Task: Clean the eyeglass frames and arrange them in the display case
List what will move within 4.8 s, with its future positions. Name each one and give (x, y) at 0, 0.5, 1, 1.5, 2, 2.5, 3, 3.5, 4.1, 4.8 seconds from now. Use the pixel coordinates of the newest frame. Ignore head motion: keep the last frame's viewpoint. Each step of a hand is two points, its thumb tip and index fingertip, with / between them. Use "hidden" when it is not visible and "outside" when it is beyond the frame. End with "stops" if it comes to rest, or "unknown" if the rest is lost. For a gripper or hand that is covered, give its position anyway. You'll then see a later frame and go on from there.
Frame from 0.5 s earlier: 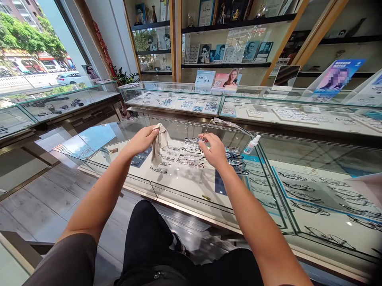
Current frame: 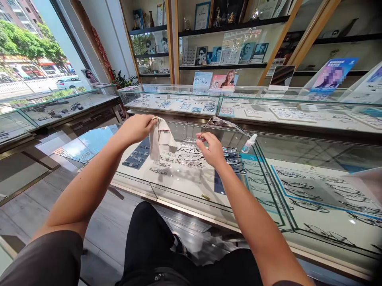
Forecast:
thin-framed eyeglasses with tag: (208, 128) (210, 128) (209, 129) (210, 129) (206, 129) (206, 129) (203, 131) (204, 131) (208, 129) (282, 119)
beige cleaning cloth: (161, 141) (173, 142) (195, 151) (196, 150) (188, 155) (189, 153) (188, 154) (185, 150) (187, 157) (213, 135)
small white spray bottle: (249, 144) (249, 144) (249, 144) (249, 144) (249, 144) (249, 144) (249, 144) (249, 144) (249, 144) (244, 128)
left hand: (157, 122)/(154, 130) (173, 120)/(168, 129) (199, 131)/(188, 139) (195, 144)/(186, 145) (193, 140)/(184, 147) (193, 136)/(189, 142) (197, 138)/(193, 142) (195, 136)/(190, 138) (195, 138)/(189, 137) (250, 143)/(244, 135)
right hand: (198, 140)/(195, 138) (200, 136)/(196, 135) (203, 134)/(196, 137) (204, 133)/(198, 139) (201, 136)/(195, 142) (201, 136)/(195, 142) (200, 136)/(193, 139) (201, 135)/(195, 140) (203, 133)/(198, 139) (279, 116)/(266, 118)

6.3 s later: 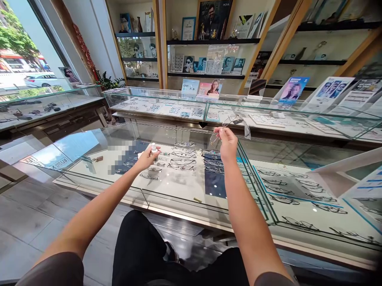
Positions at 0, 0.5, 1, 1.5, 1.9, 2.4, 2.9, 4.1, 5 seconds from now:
thin-framed eyeglasses with tag: (224, 130) (218, 129) (214, 129) (196, 134) (189, 136) (189, 136) (201, 134) (201, 137) (205, 134)
beige cleaning cloth: hidden (160, 152) (177, 150) (172, 153) hidden hidden hidden hidden (174, 140)
small white spray bottle: (153, 149) (161, 134) (181, 128) (175, 133) (181, 136) (182, 139) (192, 144) (165, 138) hidden
left hand: (161, 153)/(159, 151) (164, 131)/(162, 130) (184, 124)/(185, 126) (172, 118)/(178, 140) (186, 128)/(180, 146) (188, 128)/(181, 147) (196, 141)/(185, 156) (169, 141)/(166, 140) (182, 126)/(177, 125)
right hand: (220, 128)/(215, 131) (213, 131)/(207, 134) (207, 133)/(202, 137) (193, 142)/(189, 146) (188, 145)/(183, 150) (188, 145)/(184, 151) (200, 136)/(195, 140) (200, 135)/(196, 139) (205, 133)/(199, 138)

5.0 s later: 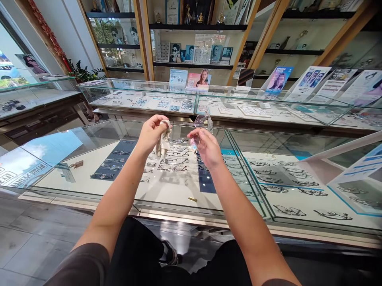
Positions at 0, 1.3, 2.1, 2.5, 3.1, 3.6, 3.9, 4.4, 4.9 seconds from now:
thin-framed eyeglasses with tag: (198, 131) (198, 129) (189, 131) (192, 132) (190, 130) (190, 130) (190, 130) (189, 129) (187, 132)
beige cleaning cloth: (163, 140) (182, 146) (178, 138) (184, 142) (179, 149) (179, 148) (178, 149) (180, 149) (182, 136)
left hand: (170, 122)/(165, 121) (185, 130)/(176, 138) (179, 125)/(171, 132) (187, 138)/(185, 141) (187, 134)/(181, 133) (183, 135)/(181, 136) (185, 133)/(180, 130) (185, 132)/(179, 146) (187, 137)/(185, 136)
right hand: (198, 130)/(192, 135) (196, 132)/(188, 136) (187, 136)/(183, 146) (185, 137)/(184, 146) (181, 139)/(179, 149) (180, 141)/(178, 148) (180, 141)/(177, 149) (180, 142)/(178, 150) (181, 142)/(181, 152)

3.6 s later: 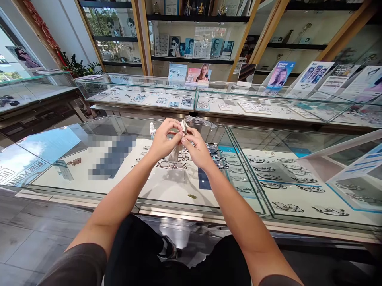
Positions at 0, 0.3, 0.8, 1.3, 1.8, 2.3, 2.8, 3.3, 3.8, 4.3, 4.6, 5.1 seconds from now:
thin-framed eyeglasses with tag: (190, 127) (189, 126) (188, 126) (186, 129) (183, 130) (182, 127) (197, 126) (194, 126) (197, 123) (195, 124) stops
beige cleaning cloth: (178, 145) (177, 146) (179, 146) (181, 133) (178, 140) (177, 137) (180, 140) (187, 150) (191, 143) (189, 147) (190, 143) (190, 148)
left hand: (182, 132)/(180, 133) (184, 130)/(179, 127) (185, 129)/(179, 143) (187, 134)/(184, 133) (180, 122)/(180, 136) (184, 127)/(181, 132) (183, 126)/(185, 135) (192, 138)/(189, 149) (200, 147)/(195, 145) (191, 136)/(187, 147) (197, 143)/(194, 138) (191, 139)/(195, 139)
right hand: (179, 138)/(177, 146) (179, 138)/(176, 146) (179, 139)/(177, 148) (181, 139)/(180, 150) (178, 140)/(179, 151) (179, 141)/(179, 152) (201, 125)/(193, 135) (193, 129)/(185, 134) (196, 128)/(187, 132) (194, 129)/(184, 130) (193, 131)/(188, 132) (193, 131)/(188, 132)

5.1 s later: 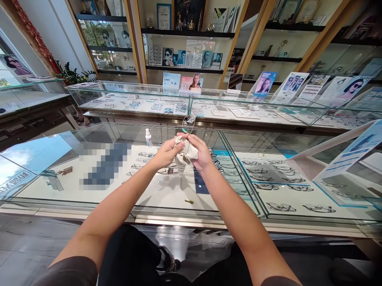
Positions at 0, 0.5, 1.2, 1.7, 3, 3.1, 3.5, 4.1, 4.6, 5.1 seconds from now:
thin-framed eyeglasses with tag: (187, 130) (186, 130) (194, 130) (180, 133) (179, 129) (177, 128) (178, 129) (177, 128) (180, 131) (182, 131)
beige cleaning cloth: (186, 153) (184, 151) (167, 132) (166, 133) (154, 131) (152, 131) (153, 132) (154, 133) (161, 135) (163, 136)
left hand: (186, 144)/(190, 144) (188, 143)/(186, 144) (166, 126)/(166, 122) (177, 141)/(171, 119) (173, 133)/(157, 116) (172, 131)/(154, 116) (173, 132)/(154, 116) (175, 133)/(154, 118) (178, 134)/(164, 122) (179, 135)/(166, 124)
right hand: (187, 136)/(183, 137) (184, 138)/(179, 139) (197, 132)/(194, 136) (185, 142)/(186, 149) (204, 130)/(200, 129) (201, 130)/(196, 130) (201, 128)/(193, 129) (200, 130)/(190, 131) (203, 128)/(196, 127) (204, 128)/(198, 127)

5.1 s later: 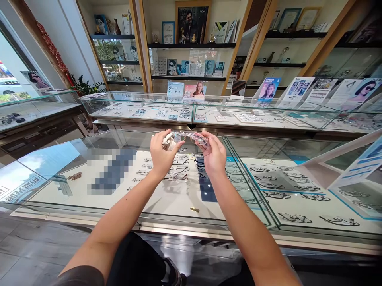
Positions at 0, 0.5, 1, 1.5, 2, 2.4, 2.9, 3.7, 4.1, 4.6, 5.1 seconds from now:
right hand: (209, 134)/(202, 134) (209, 134)/(202, 137) (211, 133)/(205, 135) (210, 134)/(209, 138) (206, 134)/(207, 139) stops

